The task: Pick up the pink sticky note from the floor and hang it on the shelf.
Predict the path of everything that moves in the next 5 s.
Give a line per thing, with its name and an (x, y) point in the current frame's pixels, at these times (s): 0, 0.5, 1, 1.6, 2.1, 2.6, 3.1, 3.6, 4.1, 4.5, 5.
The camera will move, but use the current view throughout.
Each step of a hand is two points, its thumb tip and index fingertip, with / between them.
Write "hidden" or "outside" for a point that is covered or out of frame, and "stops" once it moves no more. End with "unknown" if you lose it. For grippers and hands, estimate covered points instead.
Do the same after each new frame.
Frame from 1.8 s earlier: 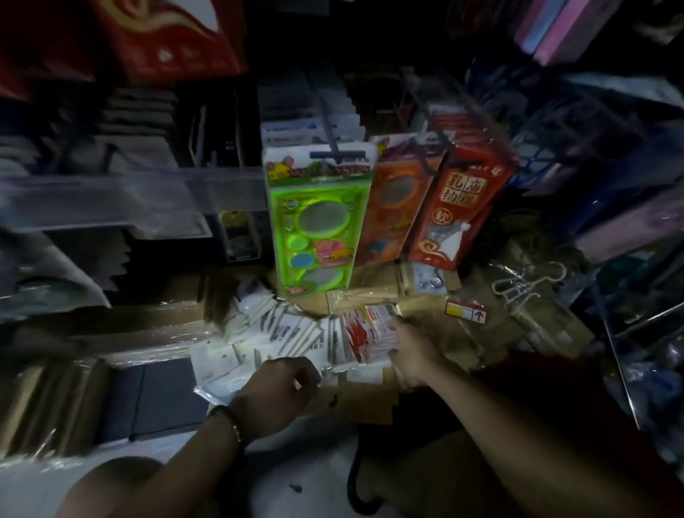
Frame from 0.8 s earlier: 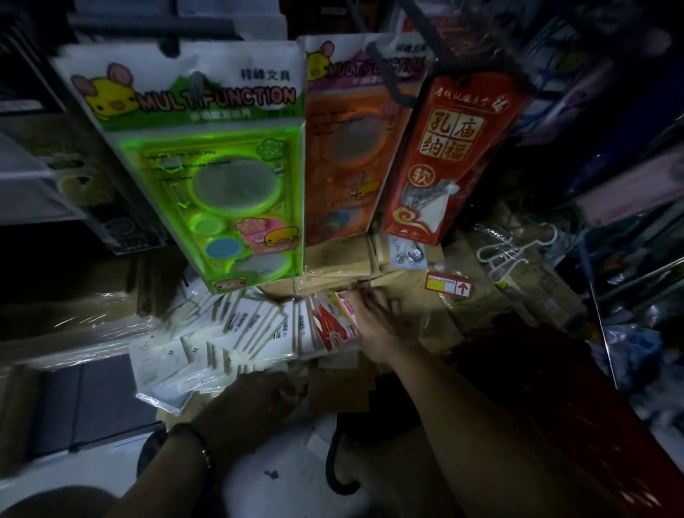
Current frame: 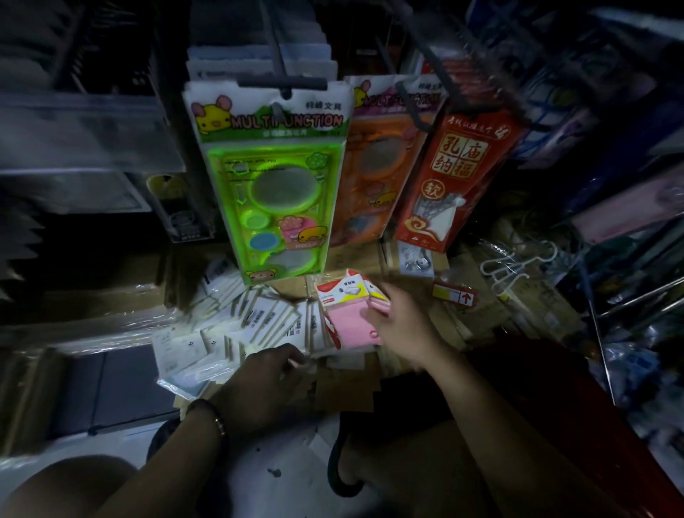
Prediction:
pink sticky note pack: (351, 313) (280, 364) (52, 506) hidden hidden hidden hidden hidden hidden hidden hidden
pink sticky note pack: (375, 298) (316, 324) hidden hidden hidden hidden hidden hidden hidden hidden hidden
left hand: (301, 368)/(308, 363) (270, 379)/(276, 352) outside/(44, 434) unknown
right hand: (361, 310)/(360, 299) (302, 355)/(297, 335) (178, 424)/(187, 305) unknown

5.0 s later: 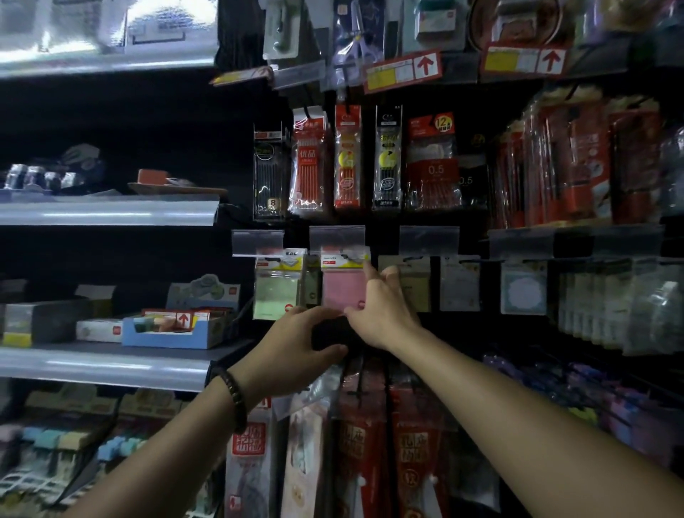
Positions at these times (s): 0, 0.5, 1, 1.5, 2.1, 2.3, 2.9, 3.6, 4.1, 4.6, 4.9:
pink sticky note pack: hidden hidden hidden hidden hidden outside outside outside outside outside (387, 398)
pink sticky note pack: hidden hidden hidden hidden hidden hidden hidden hidden outside outside (307, 407)
left hand: (343, 344)/(344, 307) outside outside outside outside outside outside outside outside outside (295, 413)/(287, 409)
right hand: (347, 306)/(368, 254) (435, 455)/(429, 444) outside outside outside outside outside outside outside outside/(419, 500) (405, 393)/(395, 361)

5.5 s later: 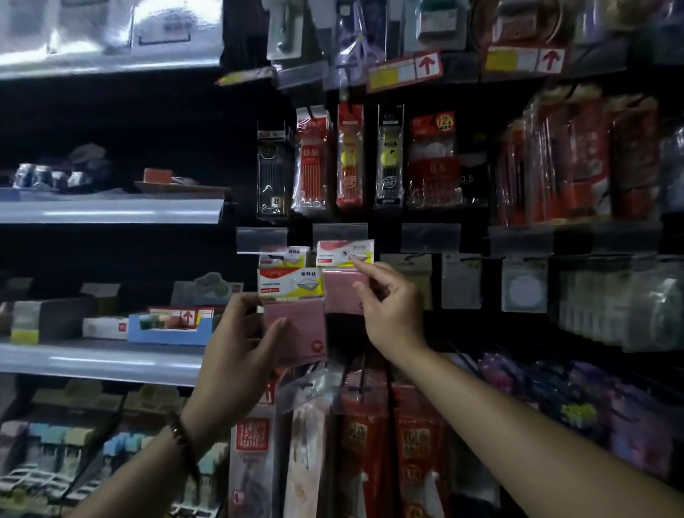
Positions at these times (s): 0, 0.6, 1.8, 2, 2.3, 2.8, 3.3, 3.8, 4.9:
pink sticky note pack: (344, 278) (347, 271) (350, 254) hidden hidden hidden hidden hidden hidden
pink sticky note pack: (293, 316) (299, 310) (341, 308) (339, 288) (342, 274) (348, 280) (342, 279) stops
left hand: (284, 324)/(275, 306) (288, 314)/(284, 295) (329, 307)/(324, 293) (325, 289)/(310, 282) (329, 277)/(327, 252) (336, 294)/(334, 257) (343, 326)/(340, 310) outside outside
right hand: (360, 284)/(354, 259) (363, 273)/(356, 253) (362, 297)/(358, 281) (356, 278)/(355, 263) (364, 264)/(362, 247) (356, 283)/(358, 249) (379, 321)/(374, 303) outside outside

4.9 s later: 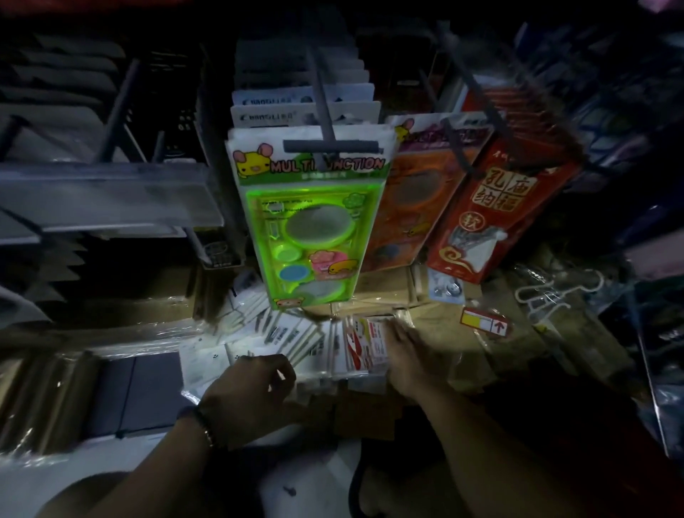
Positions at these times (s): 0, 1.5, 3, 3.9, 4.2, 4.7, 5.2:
pink sticky note pack: (369, 344) (348, 360) hidden hidden hidden hidden hidden
right hand: (391, 360)/(389, 315) (349, 382)/(355, 356) unknown

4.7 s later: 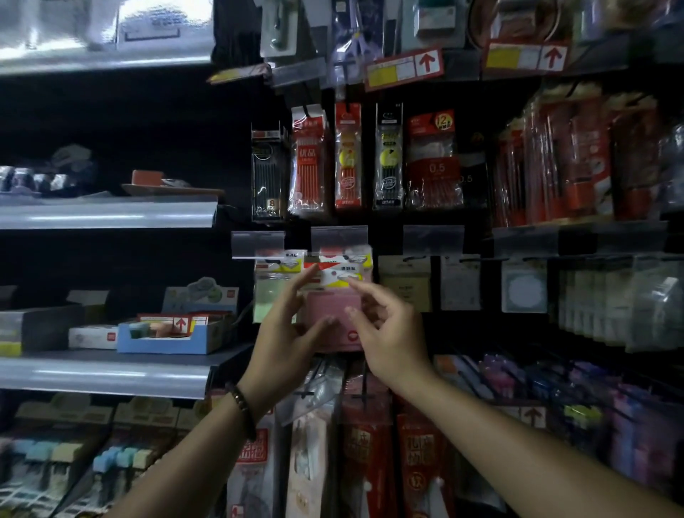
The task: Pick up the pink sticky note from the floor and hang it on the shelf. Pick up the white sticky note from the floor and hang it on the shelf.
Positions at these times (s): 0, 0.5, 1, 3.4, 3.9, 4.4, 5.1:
pink sticky note pack: (335, 307) (342, 281) (342, 285) hidden hidden hidden (334, 287)
left hand: (330, 319)/(317, 266) (328, 299)/(324, 258) (325, 306)/(333, 267) outside outside outside outside
right hand: (351, 307)/(349, 276) (362, 283)/(360, 254) (357, 289)/(356, 254) outside outside outside outside

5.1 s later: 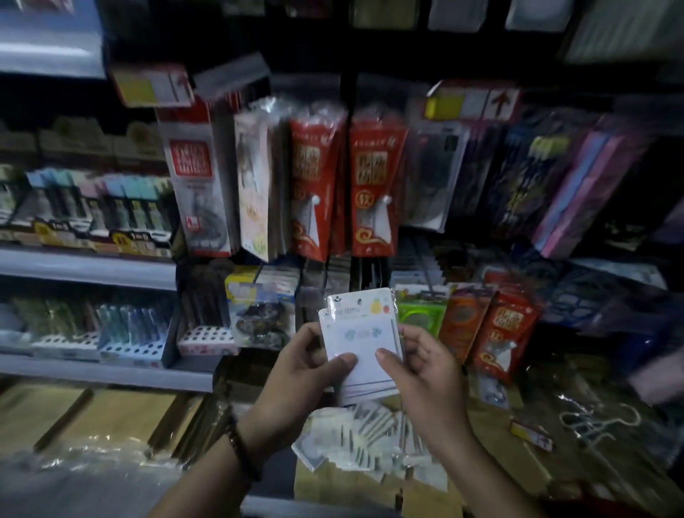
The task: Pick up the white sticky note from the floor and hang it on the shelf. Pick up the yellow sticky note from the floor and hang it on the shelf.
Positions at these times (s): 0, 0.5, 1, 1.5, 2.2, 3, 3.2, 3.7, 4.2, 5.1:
white sticky note pack with blue print: (363, 340) (511, 158) outside outside outside outside outside hidden hidden hidden
white sticky note pack with pink center: (358, 393) (436, 171) outside outside outside outside outside outside outside hidden
left hand: (349, 359)/(341, 342) (444, 189)/(439, 154) outside outside outside outside outside outside outside (320, 431)/(327, 432)
right hand: (380, 353)/(386, 332) (536, 173)/(563, 117) outside outside outside outside outside outside outside (397, 433)/(392, 437)

